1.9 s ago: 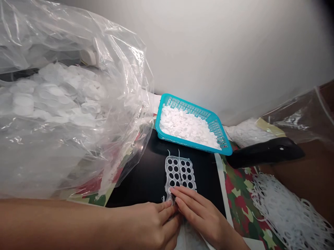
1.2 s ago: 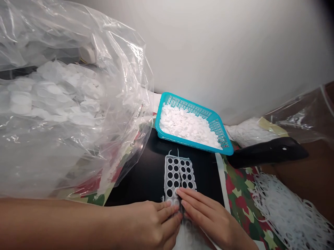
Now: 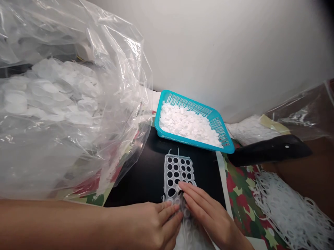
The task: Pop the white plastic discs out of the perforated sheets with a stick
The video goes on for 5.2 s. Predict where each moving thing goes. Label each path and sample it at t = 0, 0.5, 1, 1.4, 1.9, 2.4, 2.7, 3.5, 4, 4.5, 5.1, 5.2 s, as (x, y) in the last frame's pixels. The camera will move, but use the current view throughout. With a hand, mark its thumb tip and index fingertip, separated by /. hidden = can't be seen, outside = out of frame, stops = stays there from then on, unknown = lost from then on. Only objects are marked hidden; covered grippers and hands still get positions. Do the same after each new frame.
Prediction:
translucent perforated plastic sheet: (180, 194) (182, 198) (182, 196) (182, 193) (181, 192) (181, 192) (180, 192) (185, 195) (184, 193) (181, 195) (184, 187) (184, 187)
thin white stick: (214, 245) (233, 224) (224, 229) (223, 230) (221, 243) (219, 234) (212, 244) (241, 201) (239, 202) (209, 175) (227, 177) (225, 182)
left hand: (167, 243)/(177, 229) (167, 247)/(178, 230) (174, 241)/(183, 229) (174, 240)/(190, 214) (174, 241)/(192, 214) (173, 241)/(190, 213) (174, 242)/(191, 214) (174, 240)/(190, 212) (176, 240)/(188, 212) (174, 245)/(183, 237) (176, 239)/(191, 206) (176, 238)/(190, 206)
right hand: (194, 210)/(181, 197) (208, 196)/(201, 184) (203, 210)/(191, 201) (203, 213)/(192, 205) (200, 212)/(185, 198) (196, 209)/(183, 199) (195, 213)/(182, 202) (220, 169)/(224, 159) (201, 173)/(196, 167) (184, 167)/(180, 169) (199, 164)/(194, 164) (198, 169)/(192, 168)

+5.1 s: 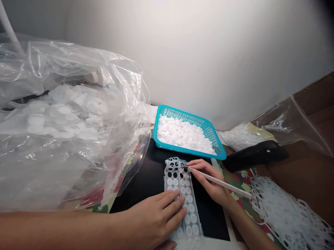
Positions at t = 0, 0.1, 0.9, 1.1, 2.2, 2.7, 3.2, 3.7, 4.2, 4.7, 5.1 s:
translucent perforated plastic sheet: (182, 194) (183, 194) (182, 193) (182, 194) (182, 189) (182, 189) (184, 191) (183, 193) (179, 188) stops
thin white stick: (219, 182) (218, 186) (228, 199) (246, 187) (225, 216) (220, 209) (231, 205) (241, 201) (210, 215) (210, 222) (210, 222)
left hand: (177, 245)/(190, 212) (177, 244)/(189, 212) (174, 244)/(189, 213) (175, 244)/(189, 212) (178, 244)/(190, 206) (177, 244)/(190, 207) (177, 244)/(191, 206) (177, 245)/(187, 211) (177, 243)/(184, 211) stops
right hand: (195, 171)/(190, 171) (194, 176)/(189, 175) (199, 181)/(192, 175) (211, 168)/(205, 165) (197, 191)/(187, 183) (200, 184)/(192, 177) (209, 179)/(204, 171) (203, 166)/(200, 160) (182, 198)/(172, 194) (181, 198)/(170, 191) (181, 199)/(170, 190)

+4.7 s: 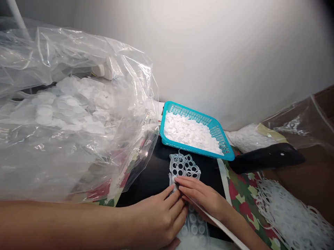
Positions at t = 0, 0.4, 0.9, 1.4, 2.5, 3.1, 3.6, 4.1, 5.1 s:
translucent perforated plastic sheet: (184, 185) (184, 185) (186, 192) (186, 192) (187, 191) (187, 191) (186, 187) stops
thin white stick: (218, 223) (218, 223) (216, 217) (221, 220) (214, 222) (227, 221) (225, 223) (223, 229) (234, 223)
left hand: (182, 241)/(189, 209) (181, 241)/(188, 210) (180, 241)/(190, 209) (180, 241)/(190, 209) (179, 241)/(189, 210) (180, 241)/(191, 209) (182, 240)/(193, 202) stops
right hand: (187, 197)/(176, 189) (187, 197)/(176, 188) (192, 185)/(183, 176) (197, 192)/(189, 183) (195, 192)/(187, 180) (206, 194)/(199, 184) (200, 201)/(190, 188) (199, 198)/(189, 187) (206, 200)/(195, 191)

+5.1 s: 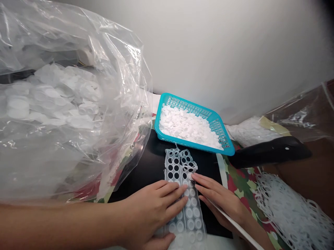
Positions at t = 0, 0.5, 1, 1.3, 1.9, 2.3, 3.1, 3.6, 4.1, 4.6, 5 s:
thin white stick: (232, 222) (219, 223) (221, 217) (232, 211) (240, 198) (218, 226) (221, 216) (213, 232) (213, 233) (223, 219) (223, 230)
left hand: (176, 239)/(190, 201) (176, 238)/(191, 201) (175, 239)/(190, 202) (176, 239)/(190, 202) (175, 236)/(188, 213) (174, 236)/(184, 218) (174, 238)/(183, 216) (175, 238)/(184, 216) (175, 238)/(184, 216) (172, 239)/(182, 217) (176, 239)/(193, 211)
right hand: (203, 196)/(192, 188) (198, 191)/(188, 180) (203, 186)/(196, 175) (213, 179)/(212, 168) (217, 169)/(217, 161) (186, 203)/(175, 195) (200, 187)/(196, 175) (188, 203)/(178, 191) (189, 204)/(176, 192) (203, 189)/(198, 176) (199, 202)/(187, 192)

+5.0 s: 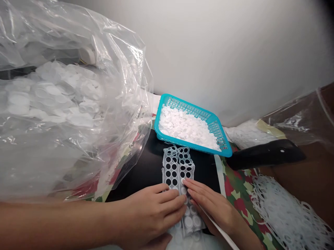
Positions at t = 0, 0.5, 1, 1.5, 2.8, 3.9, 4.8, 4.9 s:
thin white stick: (220, 230) (220, 231) (218, 218) (226, 222) (218, 225) (242, 205) (219, 234) (219, 235)
left hand: (172, 238)/(190, 211) (174, 241)/(190, 204) (173, 241)/(189, 206) (173, 240)/(189, 206) (174, 239)/(189, 206) (175, 238)/(189, 200) (170, 240)/(181, 225) (170, 241)/(180, 225)
right hand: (196, 202)/(185, 192) (196, 202)/(184, 191) (199, 189)/(193, 177) (202, 197)/(192, 190) (197, 193)/(187, 184) (221, 172)/(224, 163) (182, 212)/(174, 204) (182, 212)/(174, 202)

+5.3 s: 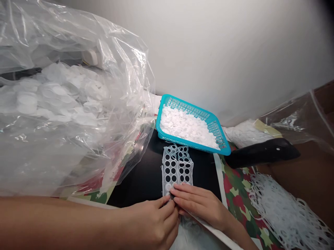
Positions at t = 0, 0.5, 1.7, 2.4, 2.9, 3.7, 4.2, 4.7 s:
translucent perforated plastic sheet: (177, 181) (177, 180) (179, 188) (178, 183) (177, 184) (178, 183) (178, 184) (180, 186)
thin white stick: (214, 231) (209, 237) (223, 221) (213, 232) (210, 236) (220, 232) (217, 235) (231, 225)
left hand: (171, 234)/(180, 219) (172, 232)/(176, 220) (170, 235)/(182, 217) (170, 236)/(182, 218) (171, 236)/(182, 218) (178, 233)/(189, 206) (176, 234)/(189, 207) (174, 235)/(188, 210)
right hand: (182, 210)/(172, 201) (180, 203)/(171, 197) (198, 191)/(194, 180) (187, 209)/(179, 200) (187, 202)/(178, 193) (195, 206)/(184, 197) (194, 202)/(182, 191) (205, 195)/(197, 185)

